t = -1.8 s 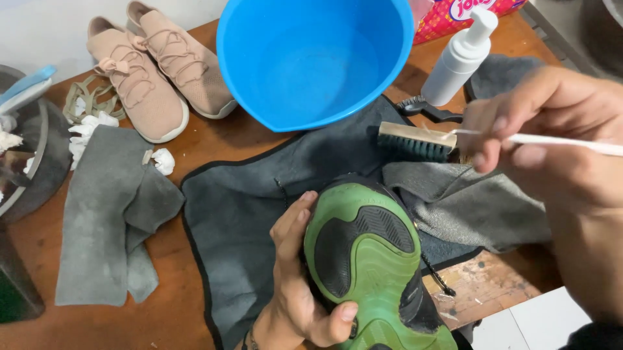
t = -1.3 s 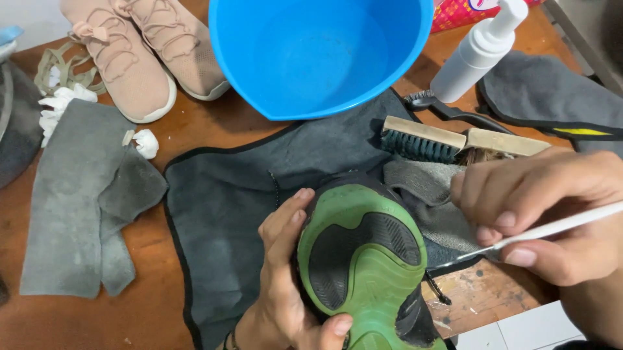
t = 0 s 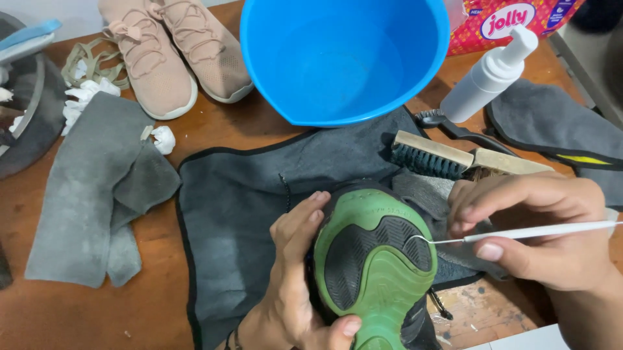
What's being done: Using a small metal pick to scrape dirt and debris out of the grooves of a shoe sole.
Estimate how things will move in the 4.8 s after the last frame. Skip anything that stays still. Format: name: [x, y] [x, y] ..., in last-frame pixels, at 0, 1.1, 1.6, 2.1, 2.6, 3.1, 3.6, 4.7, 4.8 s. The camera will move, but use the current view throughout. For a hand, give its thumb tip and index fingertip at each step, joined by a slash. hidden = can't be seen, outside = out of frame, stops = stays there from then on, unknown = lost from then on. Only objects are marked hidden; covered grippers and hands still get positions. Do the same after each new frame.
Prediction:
white-handled metal pick: [540, 231] [540, 252] [557, 239] [556, 238] [552, 244] [553, 237] [552, 243] [555, 247] [555, 247]
right hand: [476, 247]/[469, 224] [482, 250]/[463, 234] [494, 248]/[489, 248] [494, 237]/[487, 242] [489, 245]/[481, 245] [486, 237]/[483, 240] [483, 245]/[481, 247] [488, 246]/[484, 244] [487, 245]/[484, 242]

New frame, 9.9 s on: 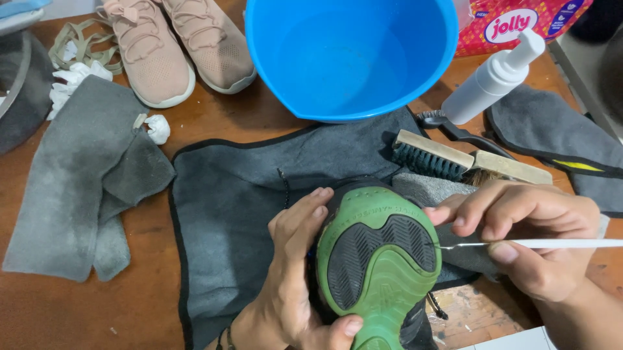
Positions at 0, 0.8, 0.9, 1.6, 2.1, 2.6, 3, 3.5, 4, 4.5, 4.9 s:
white-handled metal pick: [561, 244] [560, 245] [562, 247] [563, 248] [565, 250] [571, 266] [576, 256] [572, 234] [573, 255] [583, 248] [578, 237]
right hand: [491, 242]/[486, 240] [491, 245]/[485, 243] [496, 245]/[493, 248] [501, 247]/[500, 253] [500, 250]/[494, 255] [502, 256]/[521, 268] [521, 261]/[518, 257] [516, 246]/[563, 219] [502, 259]/[564, 232] [526, 254]/[575, 230] [542, 251]/[575, 234]

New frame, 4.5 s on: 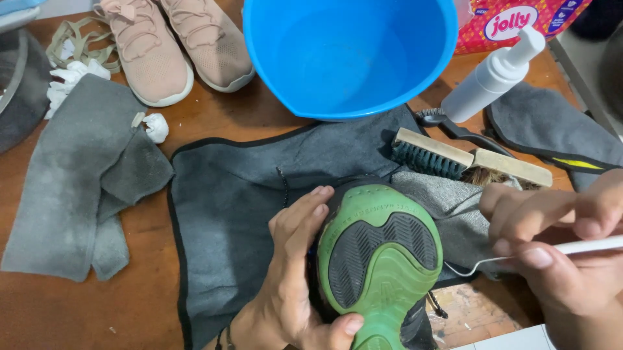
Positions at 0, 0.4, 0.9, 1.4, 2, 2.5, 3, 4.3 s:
white-handled metal pick: [584, 246] [579, 236] [581, 245] [578, 241] [570, 233] [577, 228] [541, 172] [396, 349]
right hand: [526, 252]/[575, 228] [542, 249]/[576, 232] [542, 247]/[578, 238] [537, 245]/[576, 236] [533, 241]/[572, 228] [560, 244]/[574, 221] [538, 155]/[526, 170] [468, 337]/[452, 310]

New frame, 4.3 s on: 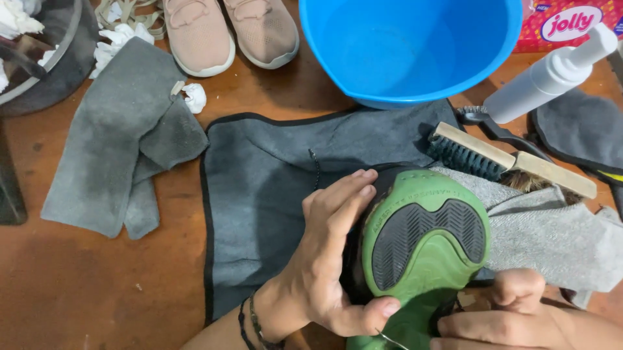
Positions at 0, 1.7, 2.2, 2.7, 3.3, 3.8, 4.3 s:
white-handled metal pick: [404, 347] hidden hidden hidden outside outside outside
left hand: [392, 306]/[369, 192] [389, 307]/[368, 192] [391, 307]/[369, 192] [392, 308]/[369, 191] [402, 302]/[370, 190] stops

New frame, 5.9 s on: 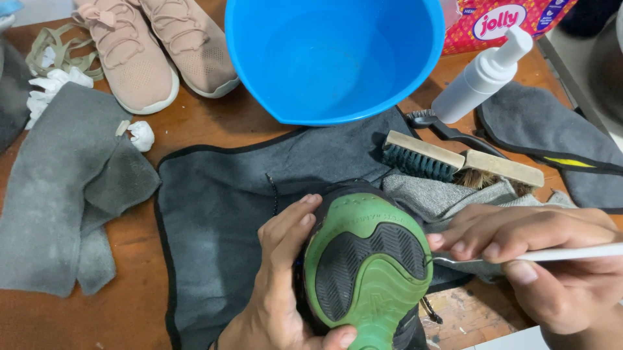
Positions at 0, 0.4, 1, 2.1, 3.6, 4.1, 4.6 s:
white-handled metal pick: [569, 254] [568, 254] [568, 255] [569, 254] hidden hidden outside
left hand: [352, 333]/[308, 218] [350, 334]/[308, 218] [350, 333]/[307, 219] [348, 331]/[309, 217] [342, 335]/[311, 215] stops

